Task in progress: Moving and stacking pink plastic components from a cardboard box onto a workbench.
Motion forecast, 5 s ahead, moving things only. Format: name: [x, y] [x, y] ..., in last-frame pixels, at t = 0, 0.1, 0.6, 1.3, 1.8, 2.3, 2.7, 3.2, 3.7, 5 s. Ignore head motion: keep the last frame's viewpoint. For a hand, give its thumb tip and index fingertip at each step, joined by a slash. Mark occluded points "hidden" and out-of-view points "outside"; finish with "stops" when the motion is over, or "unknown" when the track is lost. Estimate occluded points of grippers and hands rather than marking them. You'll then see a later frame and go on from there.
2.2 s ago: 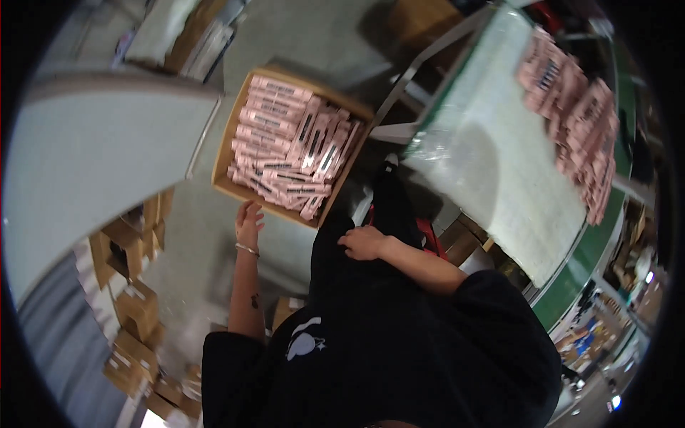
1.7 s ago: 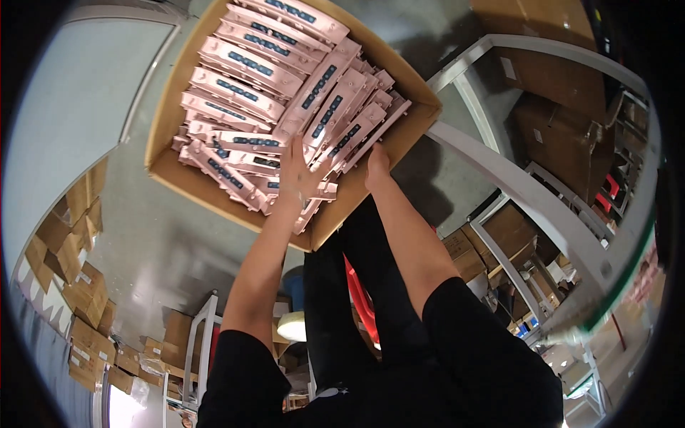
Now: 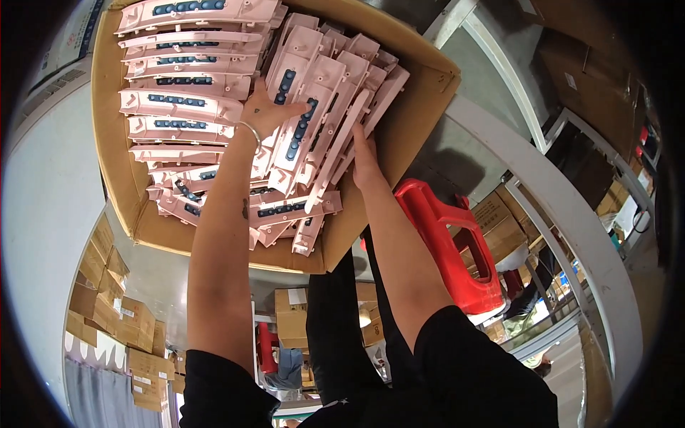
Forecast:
bundle of pink plastic panels: [319, 118] [323, 116] [316, 114] [323, 120] [320, 120] [313, 123] [312, 122] [318, 141] outside hidden
left hand: [303, 104]/[265, 82] [307, 103]/[275, 78] [301, 108]/[286, 85] [312, 105]/[273, 78] [313, 105]/[264, 73] [292, 107]/[283, 96] [287, 108]/[293, 109] [276, 132]/[290, 129] outside unknown
right hand: [353, 119]/[359, 118] [364, 111]/[356, 113] [360, 104]/[358, 106] [361, 107]/[367, 105] [361, 108]/[365, 107] [359, 108]/[359, 105] [356, 111]/[352, 107] [369, 128]/[356, 121] outside/[362, 408] unknown

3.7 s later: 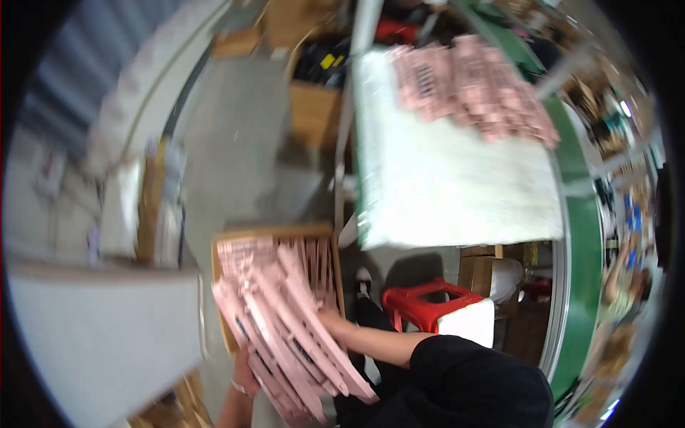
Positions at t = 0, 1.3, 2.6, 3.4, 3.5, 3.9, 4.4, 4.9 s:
bundle of pink plastic panels: [289, 334] [534, 102] [529, 99] hidden hidden hidden hidden hidden
bundle of pink plastic panels: hidden hidden hidden [294, 322] [294, 322] [296, 323] [290, 353] [352, 312]
left hand: [252, 339]/[268, 328] [534, 80]/[520, 92] [428, 166]/[417, 163] [338, 338]/[344, 337] [321, 321]/[323, 324] [276, 327]/[276, 334] [285, 346]/[283, 349] [343, 310]/[346, 312]

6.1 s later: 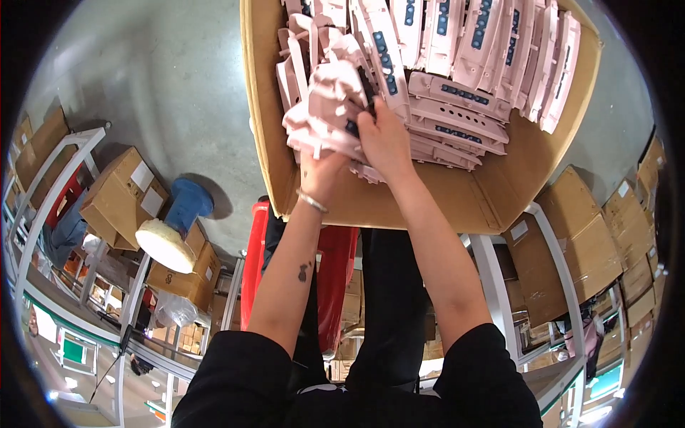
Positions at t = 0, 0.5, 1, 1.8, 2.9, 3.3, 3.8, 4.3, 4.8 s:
bundle of pink plastic panels: [330, 116] [356, 92] [364, 99] [329, 113] [328, 100] [320, 90] [314, 89] [316, 91] [318, 84]
left hand: [349, 148]/[333, 121] [362, 86]/[350, 72] [361, 79]/[352, 69] [321, 107]/[298, 91] [341, 131]/[309, 93] [326, 117]/[306, 85] [320, 113]/[292, 82] [304, 102]/[298, 88] [302, 74]/[300, 70]
right hand: [364, 111]/[368, 103] [387, 57]/[403, 45] [383, 58]/[403, 59] [330, 121]/[344, 98] [340, 122]/[356, 77] [335, 124]/[355, 64] [341, 121]/[354, 61] [350, 108]/[352, 53] [372, 85]/[356, 58]

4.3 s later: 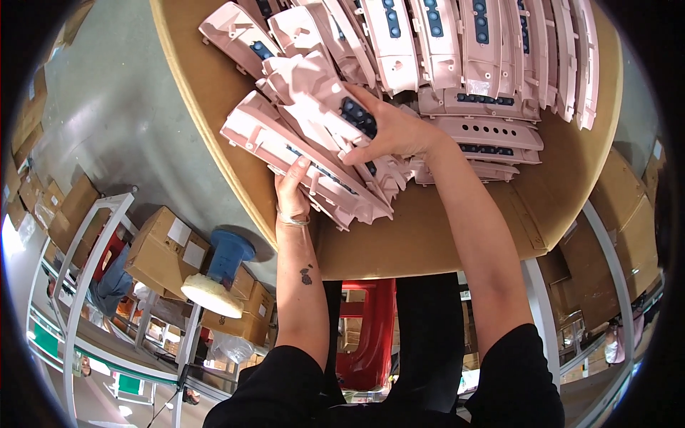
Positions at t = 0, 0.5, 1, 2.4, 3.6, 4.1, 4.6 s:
bundle of pink plastic panels: [319, 139] [318, 133] [322, 127] hidden [540, 424] [539, 415] outside
left hand: [304, 160]/[299, 140] [288, 137]/[291, 125] [285, 109]/[285, 106] unknown
right hand: [350, 164]/[343, 89] [368, 133]/[349, 94] [371, 123]/[350, 112] unknown

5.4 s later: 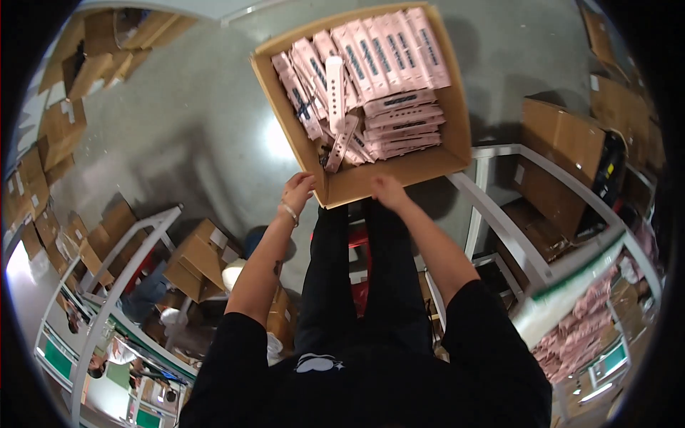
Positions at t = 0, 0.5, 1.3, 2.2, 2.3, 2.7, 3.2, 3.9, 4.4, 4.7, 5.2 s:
bundle of pink plastic panels: hidden hidden [354, 134] [346, 141] [345, 140] [348, 148] [365, 165] [320, 80] stops
pink panel with empty holes: [335, 91] [339, 91] [365, 59] [371, 79] [371, 79] [371, 79] [371, 79] [371, 79] [332, 62] stops
pink panel with empty holes: [341, 143] [338, 160] [333, 113] [319, 99] [319, 99] [319, 99] [319, 99] hidden hidden hidden hidden
left hand: [314, 177]/[314, 174] [358, 150]/[344, 143] [343, 112]/[321, 111] [348, 158]/[336, 156] [350, 158]/[341, 157] [336, 153]/[338, 153] [353, 167]/[359, 163] [310, 85]/[298, 97] [319, 79]/[284, 87] [319, 79]/[293, 81] [314, 80]/[295, 81]
right hand: [372, 182]/[371, 185] [339, 117]/[355, 110] [360, 81]/[366, 72] [349, 150]/[356, 127] [351, 150]/[356, 127] [351, 146]/[358, 133] [367, 164]/[370, 156] [338, 79]/[356, 59] [322, 80]/[344, 62] [321, 77]/[351, 60] [317, 78]/[346, 60]

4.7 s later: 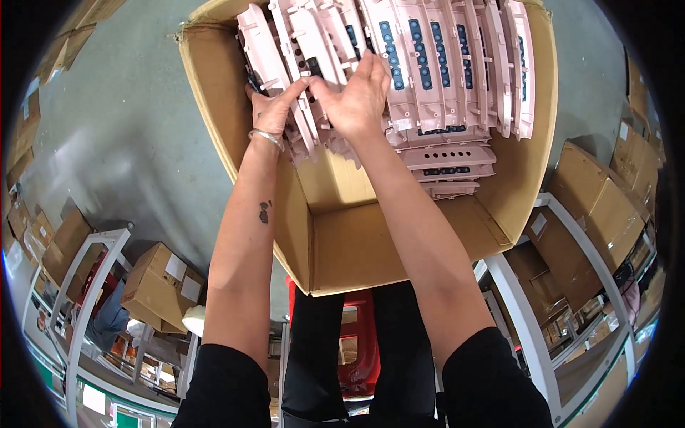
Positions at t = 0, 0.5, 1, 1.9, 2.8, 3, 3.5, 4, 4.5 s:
bundle of pink plastic panels: [305, 73] [305, 80] [294, 81] [231, 108] hidden hidden [602, 385] [603, 382] [605, 372]
left hand: [308, 81]/[262, 78] [298, 82]/[265, 76] [278, 74]/[287, 77] [166, 159]/[204, 132] unknown
right hand: [313, 79]/[373, 52] [304, 81]/[360, 51] [287, 95]/[343, 45] [224, 209]/[312, 66] unknown

